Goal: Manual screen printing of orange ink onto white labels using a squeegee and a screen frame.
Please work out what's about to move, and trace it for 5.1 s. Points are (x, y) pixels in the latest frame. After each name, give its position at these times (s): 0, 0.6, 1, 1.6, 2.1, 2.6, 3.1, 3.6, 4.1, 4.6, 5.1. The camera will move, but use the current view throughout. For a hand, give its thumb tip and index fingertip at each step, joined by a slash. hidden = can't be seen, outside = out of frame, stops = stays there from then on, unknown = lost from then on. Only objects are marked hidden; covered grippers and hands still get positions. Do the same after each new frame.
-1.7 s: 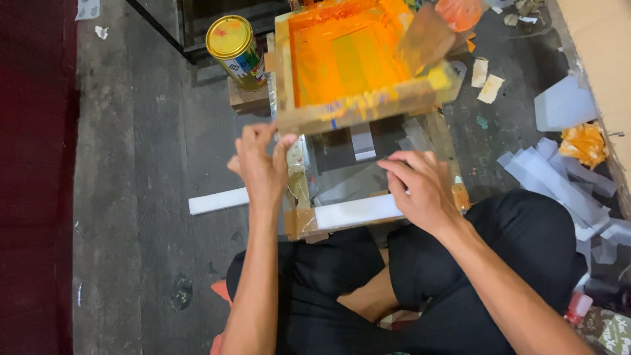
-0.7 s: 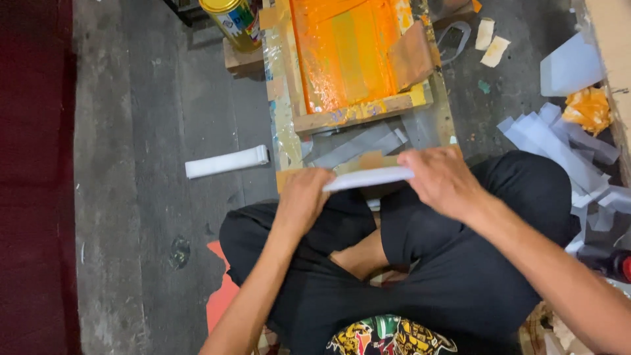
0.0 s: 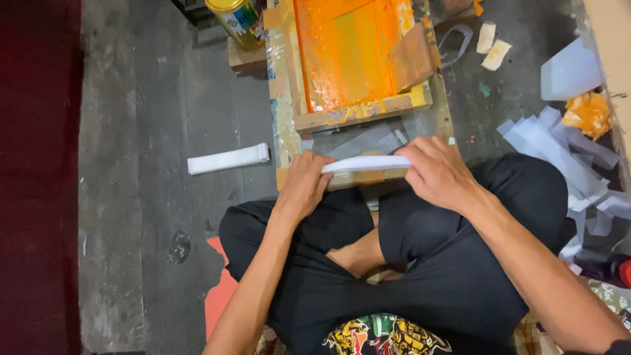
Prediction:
brown wooden squeegee: (412, 57) (412, 57) (412, 57) (412, 57) (412, 57) (401, 54) (335, 16) (349, 73) (353, 90) (349, 98) (334, 20)
left hand: (332, 177)/(332, 168) (338, 180)/(328, 162) (340, 180)/(330, 152) (326, 164)/(323, 145) (339, 177)/(321, 144) (296, 84)/(286, 67) (313, 34)/(305, 13) (332, 90)/(334, 72) (341, 105)/(334, 103) (332, 109)/(327, 102) (312, 36)/(316, 22)
right hand: (410, 169)/(402, 161) (404, 175)/(404, 152) (404, 175)/(399, 144) (424, 146)/(409, 128) (410, 153)/(409, 133) (393, 70)/(417, 74) (345, 28)/(337, 15) (362, 77)/(352, 68) (360, 98)/(363, 84) (361, 102)/(359, 86) (355, 28)/(348, 12)

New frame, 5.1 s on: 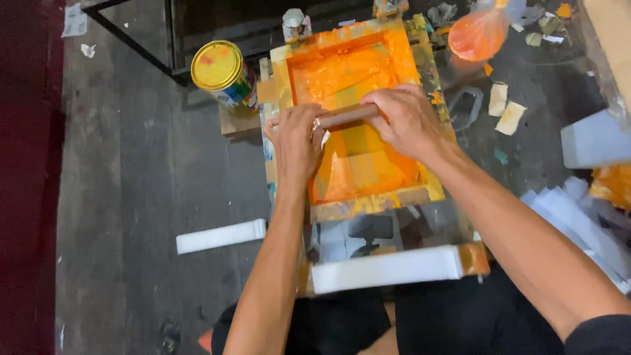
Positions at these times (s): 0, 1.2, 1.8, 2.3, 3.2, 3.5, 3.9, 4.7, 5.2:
brown wooden squeegee: (349, 116) (379, 203) (374, 208) (356, 113) (384, 206) (383, 205) (381, 214) (353, 113) (375, 202)
left hand: (323, 127)/(329, 115) (354, 207)/(352, 200) (348, 210)/(350, 199) (328, 125)/(331, 108) (354, 211)/(359, 202) (353, 212)/(359, 203) (353, 213)/(359, 200) (325, 126)/(335, 106) (344, 204)/(358, 189)
right hand: (371, 120)/(364, 105) (396, 206)/(401, 204) (390, 204)/(389, 194) (380, 117)/(369, 102) (404, 204)/(404, 205) (402, 204)/(401, 203) (395, 210)/(388, 200) (374, 119)/(363, 104) (392, 202)/(391, 193)

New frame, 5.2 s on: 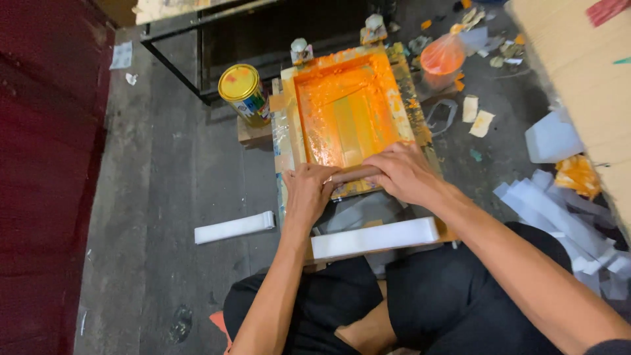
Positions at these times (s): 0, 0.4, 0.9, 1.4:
brown wooden squeegee: (355, 175) (358, 177) (357, 178) (340, 133)
left hand: (331, 182)/(342, 168) (335, 187)/(344, 173) (336, 187)/(345, 172) (320, 143)/(327, 129)
right hand: (370, 176)/(369, 170) (367, 180)/(370, 171) (373, 177)/(369, 168) (362, 131)/(350, 122)

